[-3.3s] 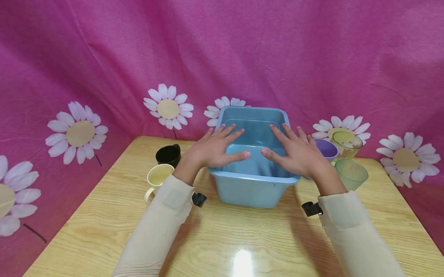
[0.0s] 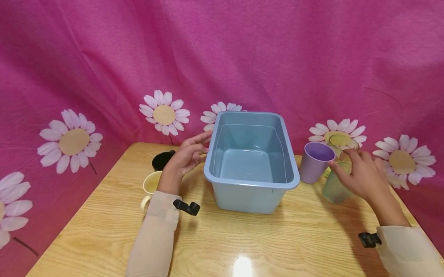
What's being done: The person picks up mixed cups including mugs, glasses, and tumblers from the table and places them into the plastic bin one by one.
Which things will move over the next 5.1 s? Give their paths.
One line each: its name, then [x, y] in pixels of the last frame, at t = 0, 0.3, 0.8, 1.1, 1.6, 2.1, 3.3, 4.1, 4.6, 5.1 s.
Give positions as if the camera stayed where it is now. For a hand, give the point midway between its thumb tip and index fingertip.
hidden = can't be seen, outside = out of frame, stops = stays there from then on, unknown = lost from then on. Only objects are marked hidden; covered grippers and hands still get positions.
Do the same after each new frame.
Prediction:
frosted pale green tumbler: [339, 183] [339, 183] [339, 184] [337, 184] [336, 185] [339, 182] [352, 134] [306, 135] [283, 138] [274, 151]
right hand: [333, 156] [333, 163] [331, 166] [331, 166] [333, 166] [338, 162] [329, 111] [289, 117] [270, 125] [262, 137]

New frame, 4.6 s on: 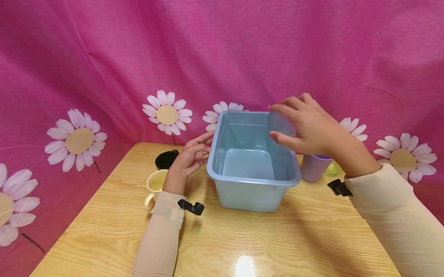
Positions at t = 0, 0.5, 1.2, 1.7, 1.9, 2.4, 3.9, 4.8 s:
frosted pale green tumbler: [282, 130] [274, 143] [270, 156] [266, 164] [266, 165] [266, 168] [267, 172] [269, 172]
right hand: [271, 123] [263, 135] [260, 148] [257, 162] [257, 164] [260, 168] [261, 173] [265, 157]

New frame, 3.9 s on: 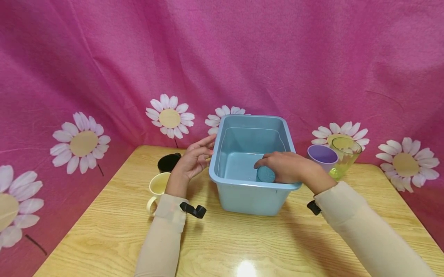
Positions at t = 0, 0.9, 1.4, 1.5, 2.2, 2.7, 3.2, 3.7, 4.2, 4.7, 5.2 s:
purple plastic tumbler: [321, 160] [321, 160] [321, 160] [321, 160] [321, 160] [321, 160] [317, 167] [317, 168] [316, 169] [315, 168] [313, 165]
right hand: [263, 176] [267, 160] [281, 150] [285, 148] [302, 143] [305, 150] [305, 154] [308, 158] [304, 159] stops

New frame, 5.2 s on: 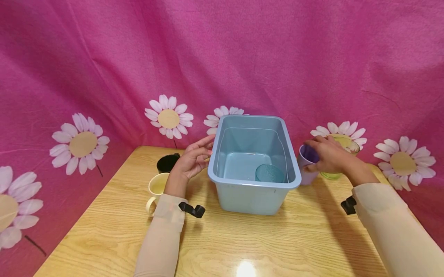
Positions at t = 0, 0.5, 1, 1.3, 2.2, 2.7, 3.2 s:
purple plastic tumbler: [309, 164] [310, 160] [314, 152] [317, 145] [314, 132] [305, 124] [290, 121]
right hand: [303, 156] [304, 150] [307, 142] [309, 136] [306, 122] [296, 115] [283, 114]

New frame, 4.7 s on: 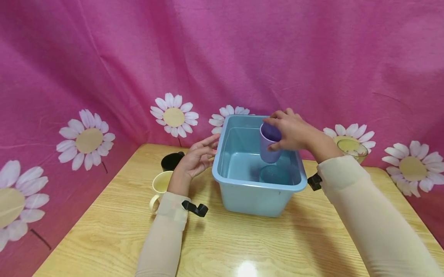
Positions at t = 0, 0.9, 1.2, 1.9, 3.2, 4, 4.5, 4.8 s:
purple plastic tumbler: [271, 142] [272, 150] [271, 154] [270, 155] [270, 158] stops
right hand: [266, 135] [264, 147] [264, 151] [263, 153] [263, 157] [261, 151] [265, 146] [272, 142]

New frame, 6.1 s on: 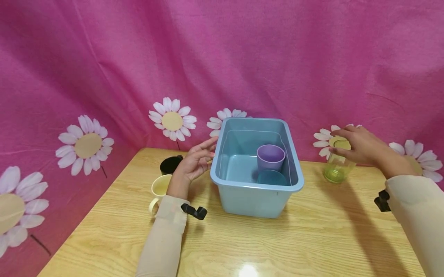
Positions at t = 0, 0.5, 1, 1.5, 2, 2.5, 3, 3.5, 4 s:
clear yellow-green glass: [341, 162] [341, 162] [340, 161] [339, 161] [338, 161] [337, 160] [335, 154] [333, 146] [332, 139]
right hand: [328, 143] [335, 144] [335, 148] [334, 148] [334, 148] [331, 148] [329, 143] [326, 137] [324, 129]

